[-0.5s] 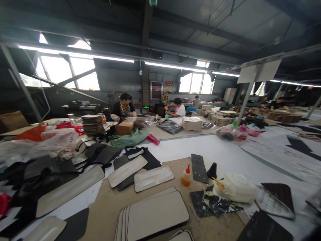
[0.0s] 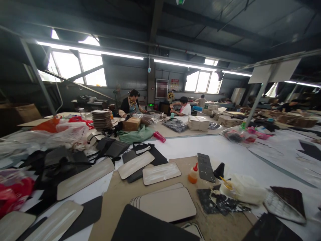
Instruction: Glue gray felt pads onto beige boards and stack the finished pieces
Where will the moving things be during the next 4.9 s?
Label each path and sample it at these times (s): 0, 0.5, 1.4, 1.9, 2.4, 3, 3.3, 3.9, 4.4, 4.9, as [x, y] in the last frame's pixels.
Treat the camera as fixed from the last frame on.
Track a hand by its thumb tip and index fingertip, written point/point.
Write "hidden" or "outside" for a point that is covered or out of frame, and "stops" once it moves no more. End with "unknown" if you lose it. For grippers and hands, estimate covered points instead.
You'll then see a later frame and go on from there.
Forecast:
glue-coated beige board: [192, 231] [192, 231] outside outside outside outside outside stops

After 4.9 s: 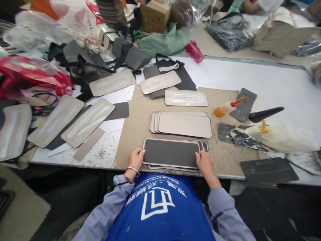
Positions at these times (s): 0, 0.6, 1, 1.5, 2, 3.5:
left hand: [145, 150]/[144, 154] [142, 150]/[142, 153] [183, 163]/[182, 152] [181, 157]/[178, 144] [158, 150]/[153, 139] [146, 145]/[146, 147]
right hand: [197, 153]/[200, 158] [197, 153]/[198, 157] [196, 153]/[199, 158] [196, 153]/[200, 158] [195, 152]/[199, 158] [210, 149]/[206, 147]

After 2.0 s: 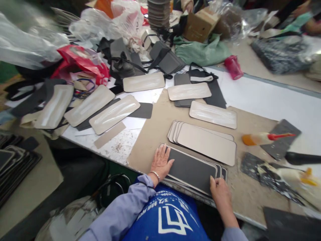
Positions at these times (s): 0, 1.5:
left hand: [171, 161]/[169, 148] [162, 152]/[160, 154]
right hand: [211, 176]/[213, 184] [230, 180]/[225, 175]

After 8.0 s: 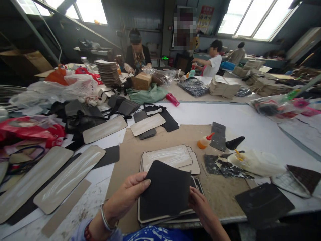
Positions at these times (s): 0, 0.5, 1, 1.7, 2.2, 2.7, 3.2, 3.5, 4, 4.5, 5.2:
gray felt pad: [166, 191] [170, 166] [167, 159] [167, 160] [167, 157] [166, 191] [166, 193] [166, 193] [167, 192] [168, 193] [171, 196]
glue-coated beige board: [167, 157] [167, 157] [167, 157] [167, 158] [167, 157] [165, 191] [165, 193] [165, 194] [164, 193] [167, 195] [172, 198]
left hand: [153, 183]/[158, 180] [147, 169]/[148, 174] [146, 165]/[146, 170] [147, 165]/[144, 167] [146, 163]/[144, 164] [140, 193]/[133, 198] [142, 195]/[136, 197] [142, 194]/[136, 197] [141, 196]/[136, 197] [142, 196]/[137, 196] [144, 200]/[139, 197]
right hand: [190, 190]/[184, 188] [198, 166]/[198, 169] [187, 155]/[188, 156] [189, 157]/[191, 156] [188, 155]/[191, 155] [194, 189]/[199, 191] [195, 193]/[198, 192] [195, 194]/[198, 192] [196, 195]/[199, 192] [197, 195]/[199, 193] [199, 197]/[200, 194]

